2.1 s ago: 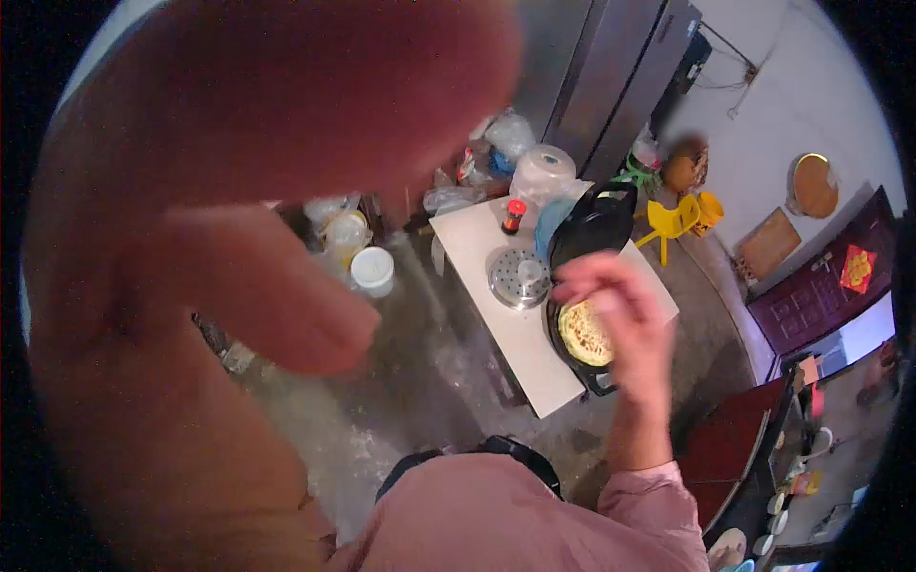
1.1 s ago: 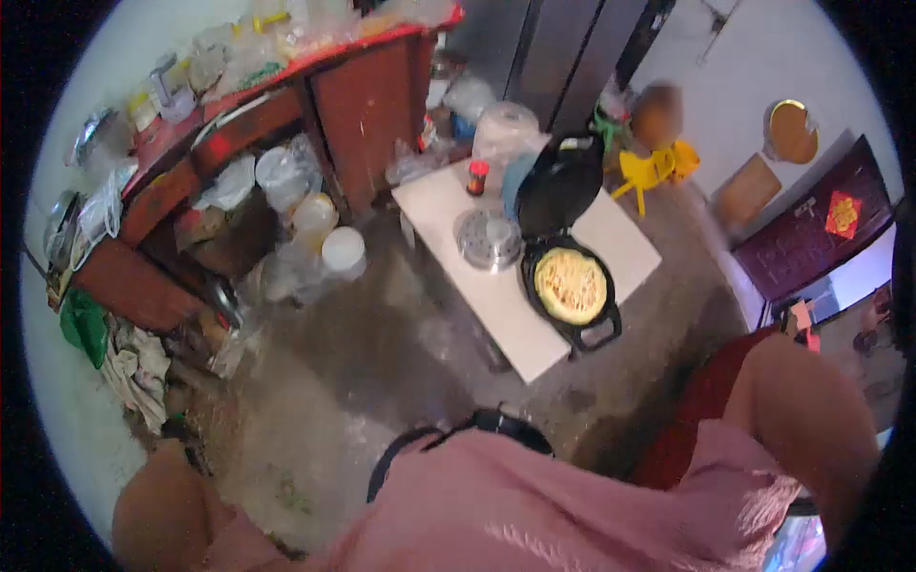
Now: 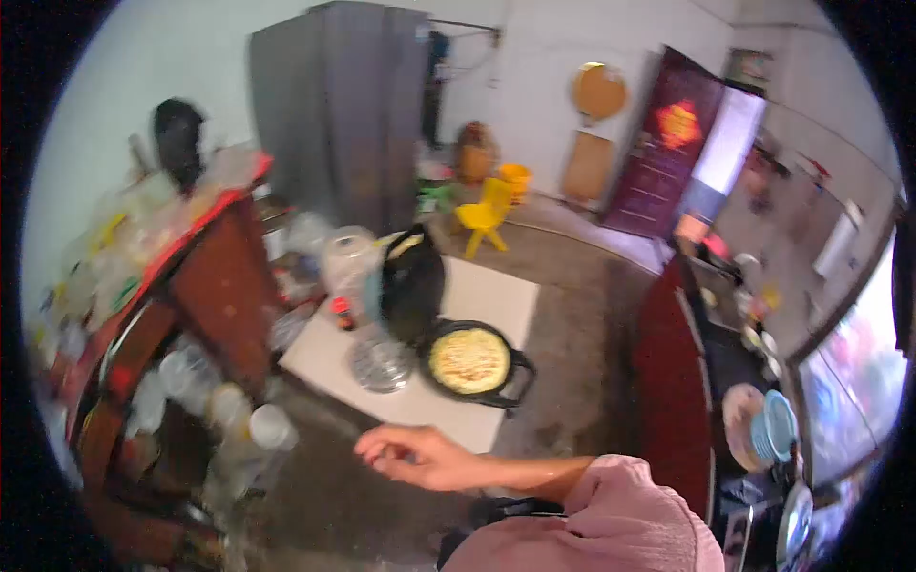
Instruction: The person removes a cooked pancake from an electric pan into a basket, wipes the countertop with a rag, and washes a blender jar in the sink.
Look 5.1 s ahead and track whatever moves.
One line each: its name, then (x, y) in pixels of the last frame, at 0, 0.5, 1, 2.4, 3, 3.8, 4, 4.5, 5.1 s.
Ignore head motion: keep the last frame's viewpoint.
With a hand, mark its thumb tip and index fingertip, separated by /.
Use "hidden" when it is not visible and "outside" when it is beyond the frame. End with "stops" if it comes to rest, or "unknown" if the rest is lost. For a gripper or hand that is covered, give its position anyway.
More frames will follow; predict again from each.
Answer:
clear blender jar with lavender base and handle: (64, 333) (64, 333) (64, 333) (63, 325) (67, 322) (324, 545) (380, 561) (565, 475) (662, 380)
lavender blender lid: (45, 302) (45, 302) (45, 302) (43, 297) (49, 284) (334, 569) outside (656, 474) (738, 405)

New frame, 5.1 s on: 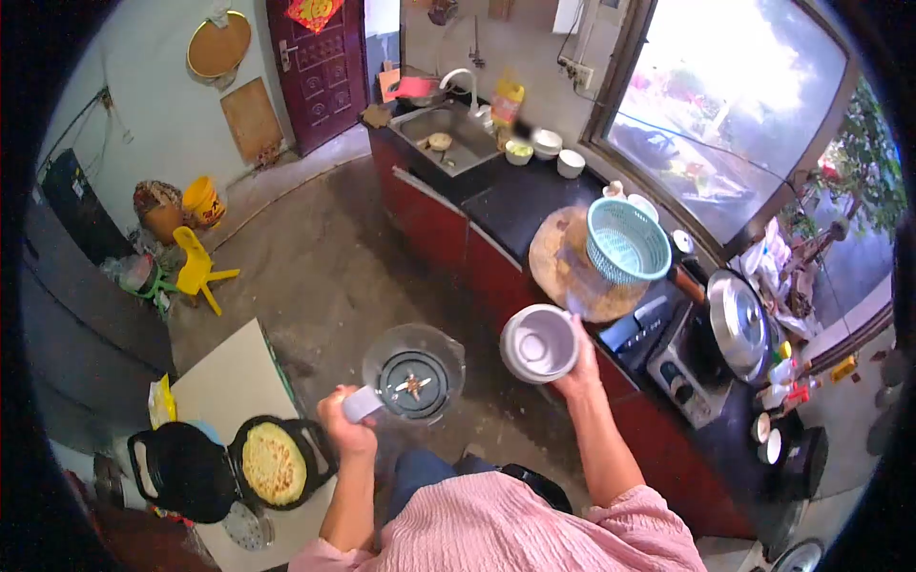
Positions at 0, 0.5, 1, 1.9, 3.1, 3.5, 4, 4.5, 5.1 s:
clear blender jar with lavender base and handle: (412, 378) (363, 224) (386, 112) (416, 88) (429, 104) (429, 101) (429, 99) (420, 96) (408, 93)
lavender blender lid: (540, 345) (487, 201) (497, 194) stops
left hand: (329, 391)/(340, 392) (304, 224)/(308, 231) (349, 106)/(353, 111) (421, 73)/(416, 86) (425, 91)/(427, 100) (430, 91)/(427, 102) (428, 82)/(425, 94) stops
right hand: (578, 315)/(556, 314) (519, 208)/(509, 205) (522, 201)/(522, 203) (482, 112)/(478, 119) (453, 99)/(455, 99) (439, 91)/(443, 94) (437, 98)/(435, 108) (448, 102)/(445, 105) (441, 94)/(433, 100)

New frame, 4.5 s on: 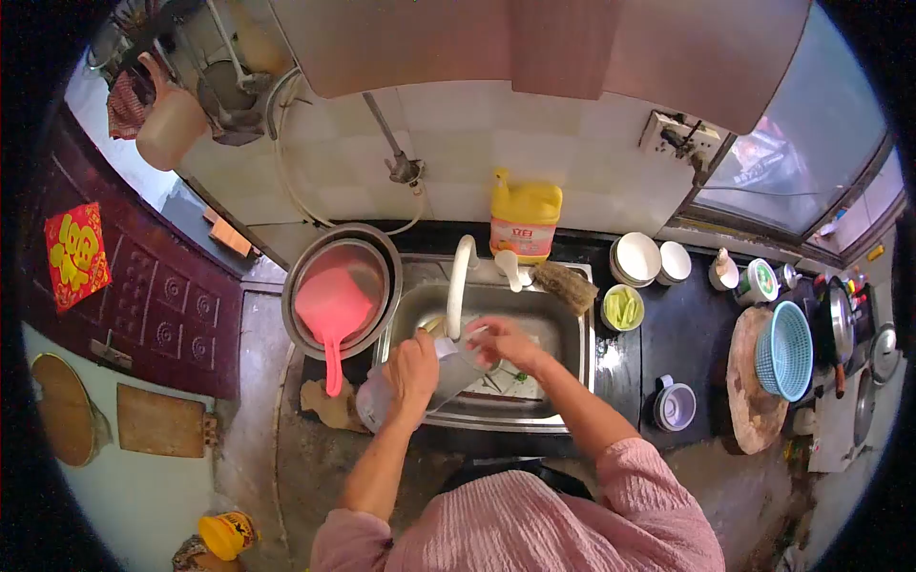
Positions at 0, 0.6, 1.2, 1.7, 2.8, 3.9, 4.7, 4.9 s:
clear blender jar with lavender base and handle: (425, 378) (402, 396) (432, 390) (433, 401) (464, 395) (422, 406) (433, 387) (437, 373)
left hand: (424, 332)/(421, 353) (426, 337)/(421, 360) (481, 361)/(470, 379) (429, 353)/(423, 366) (405, 343)/(430, 360) (477, 363)/(469, 383) (488, 349)/(473, 352) (482, 355)/(472, 353)
right hand: (475, 335)/(468, 338) (456, 337)/(441, 352) (472, 352)/(460, 362) (450, 339)/(452, 332) (478, 338)/(458, 347) (446, 372)/(442, 373) (476, 342)/(461, 348) (473, 341)/(462, 348)

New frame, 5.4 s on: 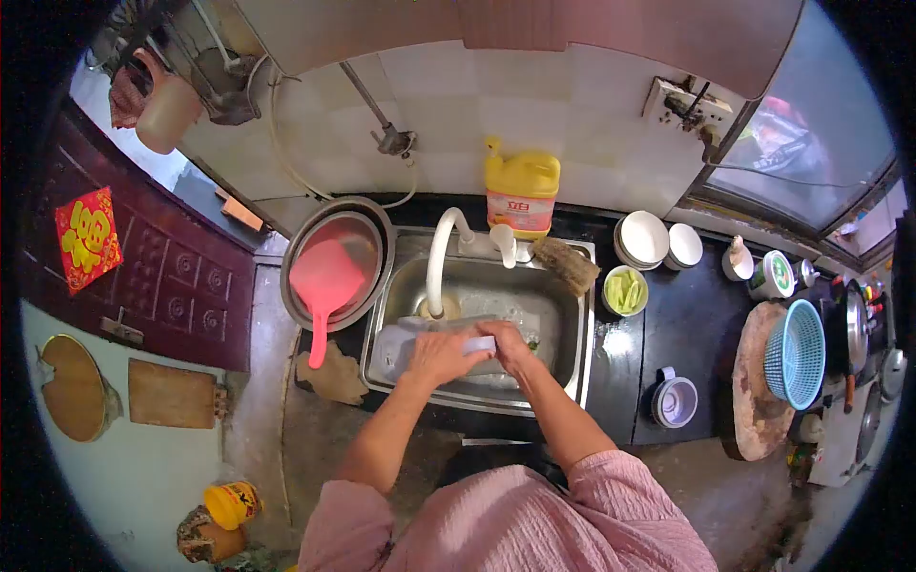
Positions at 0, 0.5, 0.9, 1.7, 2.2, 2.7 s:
clear blender jar with lavender base and handle: (434, 350) (404, 366) (417, 378) (423, 375) (422, 372) (410, 373)
left hand: (489, 352)/(471, 336) (462, 337)/(441, 328) (404, 330)/(397, 337) (395, 320)/(386, 331) (394, 317)/(391, 337) (412, 317)/(400, 346)
right hand: (481, 325)/(474, 330) (455, 309)/(440, 331) (451, 330)/(447, 341) (440, 307)/(440, 314) (441, 307)/(427, 359) (492, 302)/(490, 293)

